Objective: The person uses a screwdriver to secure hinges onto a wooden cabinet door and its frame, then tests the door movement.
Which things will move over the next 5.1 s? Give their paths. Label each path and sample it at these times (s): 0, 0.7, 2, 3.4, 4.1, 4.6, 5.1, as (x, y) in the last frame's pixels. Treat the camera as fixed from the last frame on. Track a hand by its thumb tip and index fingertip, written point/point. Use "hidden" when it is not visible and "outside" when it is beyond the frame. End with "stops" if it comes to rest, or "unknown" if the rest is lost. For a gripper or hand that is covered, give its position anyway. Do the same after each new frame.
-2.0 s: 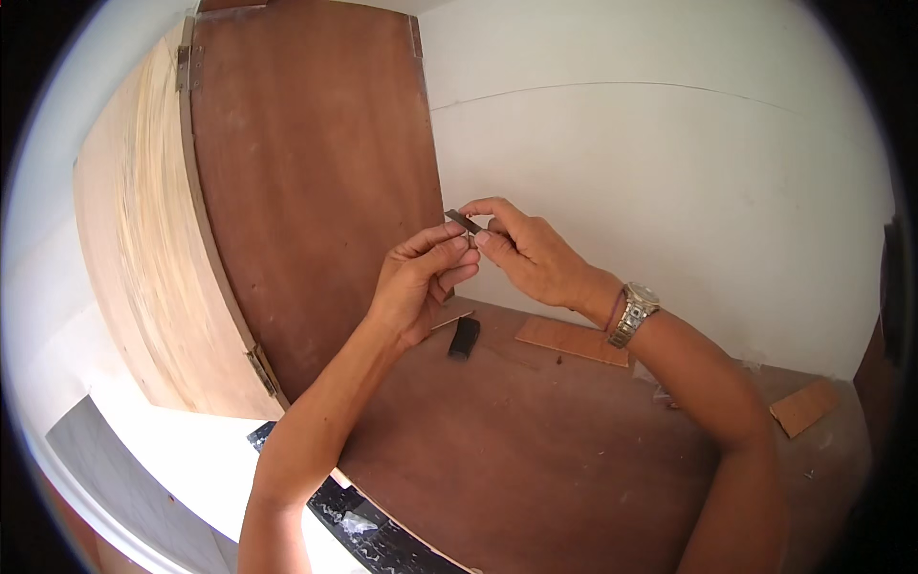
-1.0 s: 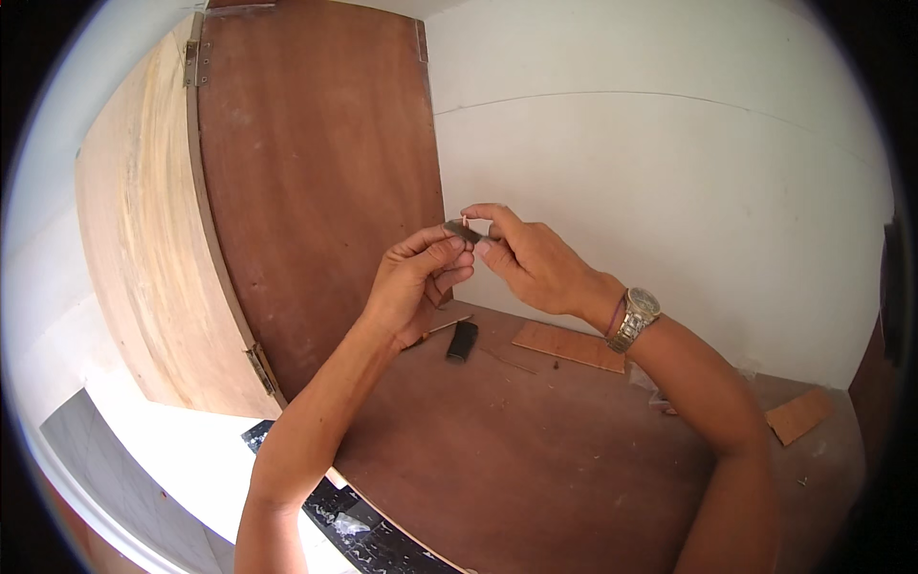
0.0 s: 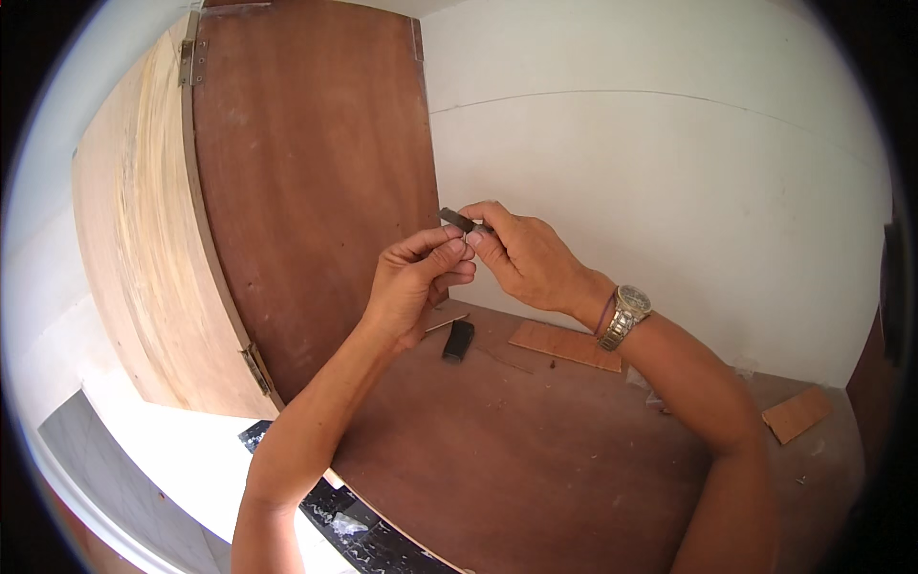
red utility knife: (460, 221) (466, 227) (462, 393) hidden hidden hidden (499, 389)
thin wooden sliver: (465, 238) (463, 243) hidden (285, 372) (287, 375) stops
light plywood cabinet door: (151, 237) (151, 237) (151, 237) (172, 328) (171, 332) (170, 321) (167, 316)
left hand: (453, 241)/(464, 238) (453, 246)/(469, 240) (325, 441)/(318, 436) (294, 398)/(239, 395) (300, 398)/(245, 391) (295, 396)/(241, 394) (293, 389)/(241, 387)
right hand: (478, 241)/(469, 209) (483, 240)/(479, 222) (343, 443)/(335, 434) (294, 379)/(301, 376) (299, 386)/(290, 374) (310, 371)/(312, 355) (432, 338)/(417, 327)

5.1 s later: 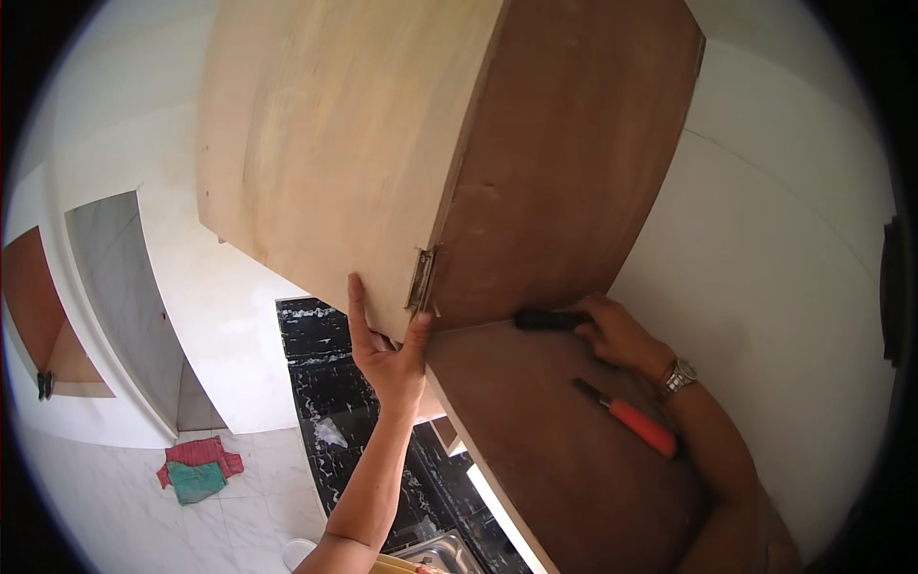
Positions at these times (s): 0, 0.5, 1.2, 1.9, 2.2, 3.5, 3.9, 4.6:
red utility knife: (634, 420) (634, 420) (634, 420) (634, 420) (634, 420) (634, 420) (634, 420) (647, 435)
black-handled screwdriver: (552, 320) (510, 361) (526, 359) (488, 302) (487, 303) (489, 306) (550, 319) (566, 309)
light plywood cabinet door: (337, 143) (346, 148) (349, 159) (342, 161) (343, 165) (344, 145) (352, 117) (348, 104)
right hand: (579, 328)/(569, 308) (523, 351)/(514, 322) (539, 330)/(515, 306) (531, 295)/(511, 274) (529, 292)/(511, 274) (515, 301)/(508, 277) (570, 331)/(567, 307) (600, 397)/(614, 390)

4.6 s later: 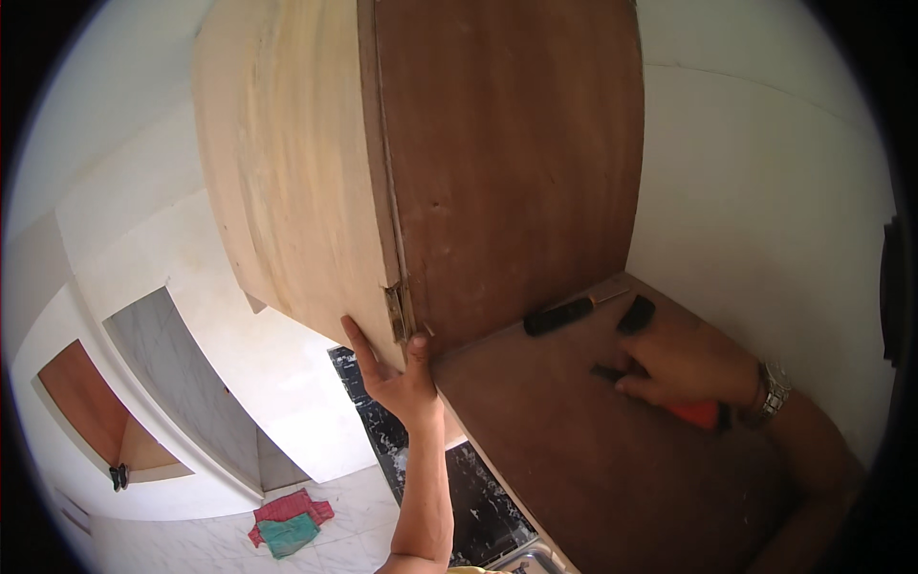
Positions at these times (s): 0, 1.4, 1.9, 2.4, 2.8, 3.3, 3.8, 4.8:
red utility knife: (688, 412) (450, 313) (448, 322) (452, 319) (446, 324) (485, 314) (474, 320) (531, 272)
light plywood cabinet door: (294, 179) (308, 199) (311, 209) (323, 219) (319, 223) (310, 205) (328, 217) (341, 229)
right hand: (627, 384)/(644, 371) (468, 326)/(463, 315) (471, 332)/(465, 327) (469, 324)/(471, 323) (470, 335)/(461, 327) (495, 325)/(499, 314) (487, 337)/(483, 317) (470, 323)/(454, 311)

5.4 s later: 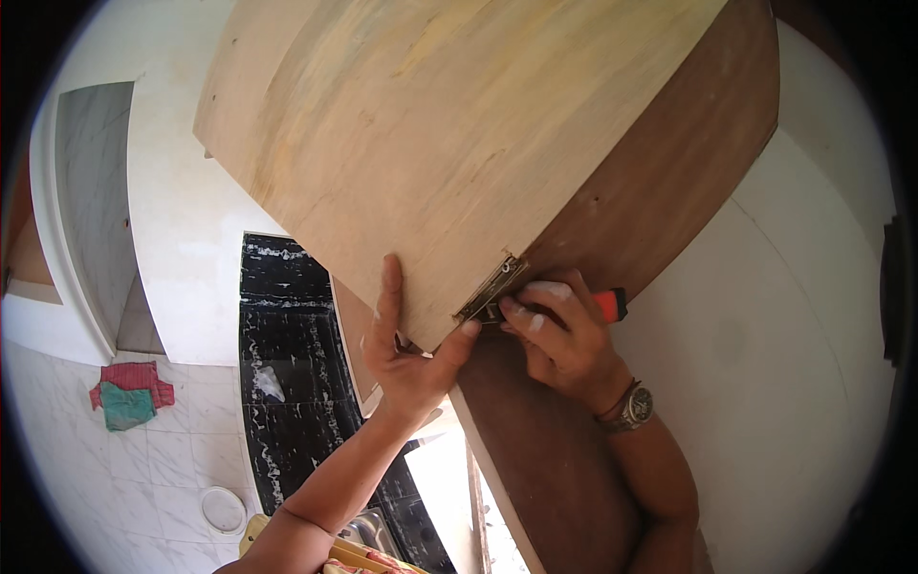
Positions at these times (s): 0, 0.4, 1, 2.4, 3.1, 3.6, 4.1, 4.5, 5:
red utility knife: (602, 304) (606, 303) (609, 302) (614, 299) (496, 302) (622, 314) (495, 294) (492, 297) (610, 340)
light plywood cabinet door: (438, 136) (438, 135) (440, 139) (410, 130) (402, 119) (404, 123) (386, 92) (400, 81) (396, 97)
left hand: (467, 322)/(385, 251) (468, 324)/(385, 254) (466, 333)/(384, 260) (457, 319)/(370, 256) (448, 316)/(366, 255) stops

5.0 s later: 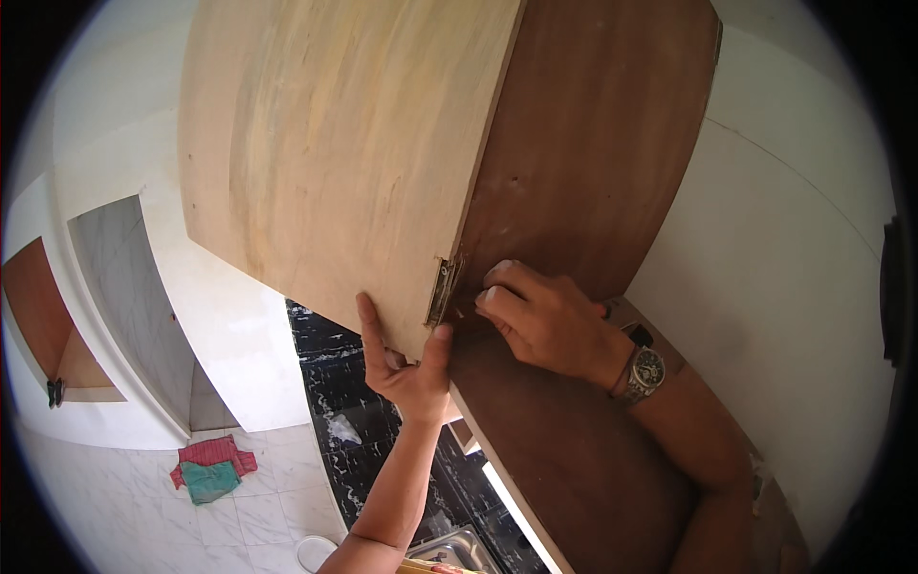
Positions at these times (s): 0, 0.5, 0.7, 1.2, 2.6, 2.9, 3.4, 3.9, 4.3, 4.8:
red utility knife: (598, 309) (588, 312) (580, 307) (594, 314) (583, 306) (584, 303) (587, 315) (624, 318) (582, 316) (550, 256)
light plywood cabinet door: (336, 158) (343, 166) (333, 169) (338, 162) (327, 144) (317, 165) (308, 157) (297, 154) (323, 161) (314, 149)
left hand: (438, 328)/(361, 293) (439, 330)/(360, 296) (437, 329)/(354, 297) (438, 333)/(357, 299) (434, 329)/(359, 294) (423, 323)/(346, 297) (441, 328)/(363, 300) (433, 341)/(352, 309) (425, 346)/(352, 309) (419, 341)/(351, 306)
right hand: (494, 317)/(492, 306) (484, 315)/(486, 309) (484, 316)/(483, 312) (485, 319)/(486, 314) (485, 297)/(482, 293) (488, 302)/(483, 297) (492, 300)/(481, 296) (511, 307)/(514, 302) (480, 315)/(473, 309) (559, 278)/(568, 259)

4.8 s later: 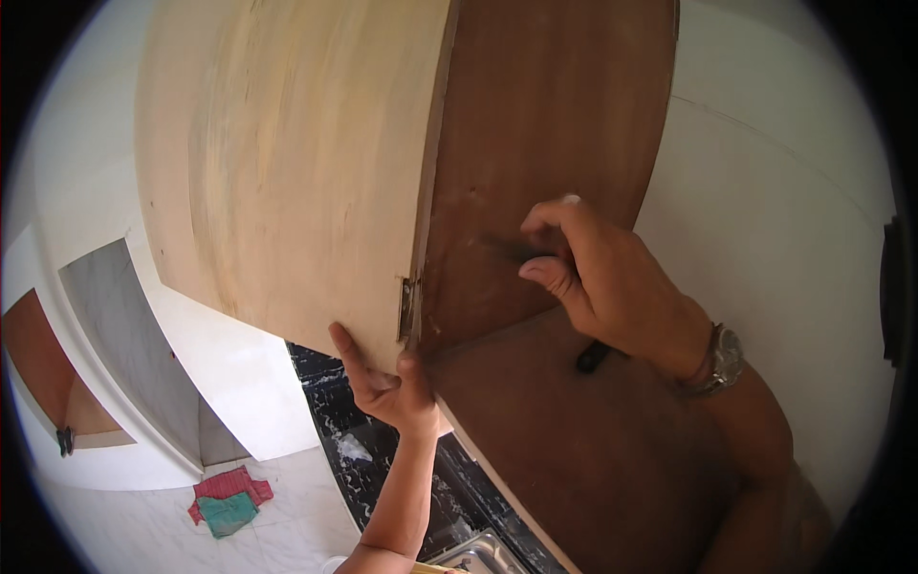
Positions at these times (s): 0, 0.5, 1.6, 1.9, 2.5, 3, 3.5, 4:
red utility knife: (524, 254) (541, 301) (500, 296) (499, 291) (594, 299) (480, 315) (495, 297) (450, 305)
light plywood cabinet door: (287, 175) (333, 190) (299, 179) (293, 169) (295, 161) (304, 162) (305, 175) (307, 180)
right hand: (535, 275)/(542, 255) (555, 341)/(549, 309) (500, 315)/(472, 311) (489, 306)/(472, 304) (586, 304)/(576, 287) (513, 326)/(496, 307) (497, 313)/(473, 301) (489, 315)/(472, 300)

